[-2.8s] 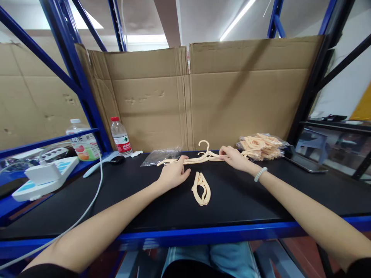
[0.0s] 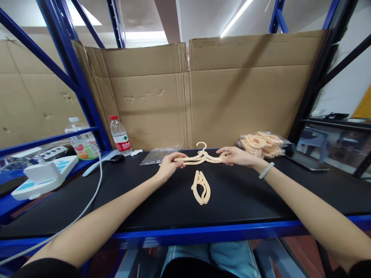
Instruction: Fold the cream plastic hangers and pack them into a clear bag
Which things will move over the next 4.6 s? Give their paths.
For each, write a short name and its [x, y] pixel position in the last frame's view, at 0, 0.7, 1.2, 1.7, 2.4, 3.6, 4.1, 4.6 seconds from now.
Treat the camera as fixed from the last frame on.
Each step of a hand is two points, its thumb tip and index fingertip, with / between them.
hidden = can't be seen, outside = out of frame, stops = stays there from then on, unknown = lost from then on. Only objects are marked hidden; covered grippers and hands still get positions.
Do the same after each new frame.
cream plastic folding hanger: [204, 158] [204, 167] [203, 165] [203, 170] [208, 181] [217, 182] stops
left hand: [185, 161]/[187, 158] [190, 160]/[186, 160] [198, 164]/[193, 164] [198, 163]/[197, 164] [203, 168]/[202, 164] [207, 194]/[207, 175] [184, 168]/[187, 162] [185, 169]/[186, 166]
right hand: [222, 163]/[215, 155] [219, 153]/[216, 143] [204, 163]/[198, 156] [205, 166]/[201, 161] [205, 165]/[201, 159] [212, 169]/[209, 169] [235, 155]/[230, 155] [227, 163]/[226, 164]

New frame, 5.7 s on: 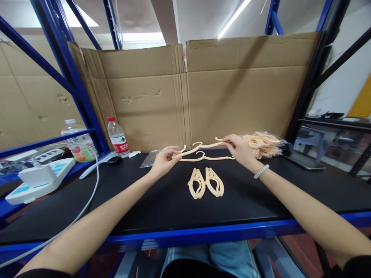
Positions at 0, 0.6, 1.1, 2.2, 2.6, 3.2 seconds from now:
cream plastic folding hanger: [200, 147] [198, 146] [203, 158] [203, 168] [203, 172] [207, 176]
left hand: [183, 157]/[181, 156] [181, 160]/[181, 155] [182, 157]/[181, 153] [193, 163]/[190, 160] [194, 163]/[194, 159] [198, 165]/[197, 160]
right hand: [224, 142]/[222, 144] [221, 146]/[222, 146] [225, 144]/[225, 137] [204, 160]/[199, 155] [200, 166]/[193, 162] [201, 164]/[207, 172]

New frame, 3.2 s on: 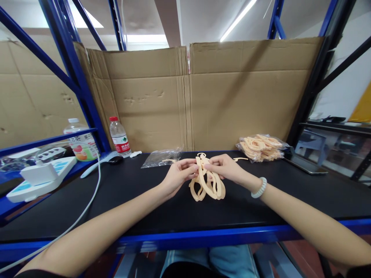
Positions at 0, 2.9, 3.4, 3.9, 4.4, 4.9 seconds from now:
cream plastic folding hanger: [209, 178] [232, 183] stops
cream plastic folding hanger: [206, 158] [206, 158] [206, 158] [206, 158] [206, 160] [214, 143]
left hand: [200, 167]/[199, 162] [197, 177]/[201, 173] [197, 174]/[200, 170] [194, 167]/[196, 164] [190, 167]/[191, 163] [190, 168]/[192, 164]

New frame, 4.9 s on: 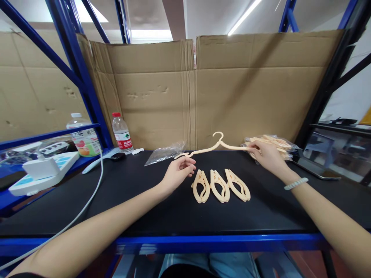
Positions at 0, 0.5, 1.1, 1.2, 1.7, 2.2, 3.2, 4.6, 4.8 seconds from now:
cream plastic folding hanger: [220, 143] [218, 133] [205, 148] [205, 149] [206, 150] [205, 152] [213, 177] [211, 178] [210, 187]
left hand: [194, 168]/[196, 164] [188, 158]/[183, 152] [194, 165]/[197, 161] [194, 166]/[197, 161] [195, 166]/[198, 163] [194, 165]/[198, 161] [199, 166]/[196, 160] [206, 171]/[203, 168] [208, 172]/[207, 171]
right hand: [249, 148]/[248, 151] [249, 146]/[247, 146] [235, 157]/[231, 157] [235, 157]/[231, 157] [239, 155]/[232, 157] [237, 155]/[239, 152] [236, 152]/[230, 150] [221, 182]/[215, 184] [219, 186]/[212, 189]

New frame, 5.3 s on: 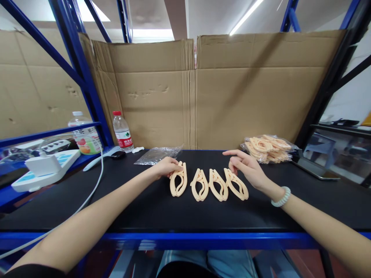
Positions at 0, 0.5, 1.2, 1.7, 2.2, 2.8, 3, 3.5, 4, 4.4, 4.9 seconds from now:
cream plastic folding hanger: [199, 185] [199, 185] [200, 155] stops
cream plastic folding hanger: [218, 185] [218, 185] [211, 155] stops
cream plastic folding hanger: [236, 185] [235, 186] [225, 156] stops
cream plastic folding hanger: [179, 180] [182, 186] [187, 155] stops
clear plastic bag: [158, 155] [158, 155] [158, 155] [158, 155] [158, 155] [158, 155] [158, 155] [158, 155] [158, 155] [157, 156] [206, 164]
left hand: [185, 168]/[179, 171] [188, 178]/[188, 169] [204, 171]/[205, 159] [207, 203]/[222, 196] [203, 188]/[213, 185] [180, 168]/[184, 166] [180, 164]/[182, 163] [180, 158]/[181, 156] [175, 155]/[175, 146] [173, 158]/[174, 157] [192, 176]/[199, 181]
right hand: [231, 159]/[224, 154] [225, 181]/[217, 172] [208, 167]/[205, 158] [209, 163]/[209, 175] [210, 160]/[210, 171] [211, 161]/[211, 172] [211, 162]/[211, 172] [212, 161]/[212, 171] [214, 158]/[214, 168] [220, 152]/[219, 161] [227, 145]/[226, 152]

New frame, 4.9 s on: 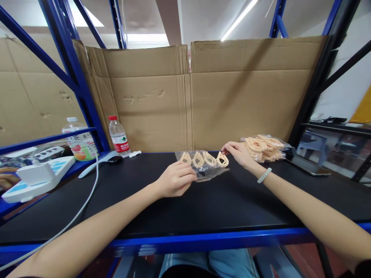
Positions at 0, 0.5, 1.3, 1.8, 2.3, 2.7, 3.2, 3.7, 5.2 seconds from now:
clear plastic bag: [203, 166] [216, 186] [204, 188] [205, 187] [207, 185] [208, 188] [214, 185] stops
left hand: [190, 178]/[197, 182] [200, 204]/[203, 202] [201, 196]/[197, 181] [196, 184]/[198, 185] [196, 182]/[201, 185] [196, 184]/[203, 185] [196, 184]/[205, 186] [202, 190]/[208, 191] [201, 188]/[211, 191]
right hand: [224, 146]/[222, 153] [215, 195]/[206, 179] [211, 183]/[210, 182] [211, 188]/[209, 180] [211, 178]/[209, 177] [207, 179]/[210, 178] [234, 159]/[219, 152] [236, 166]/[232, 165] unknown

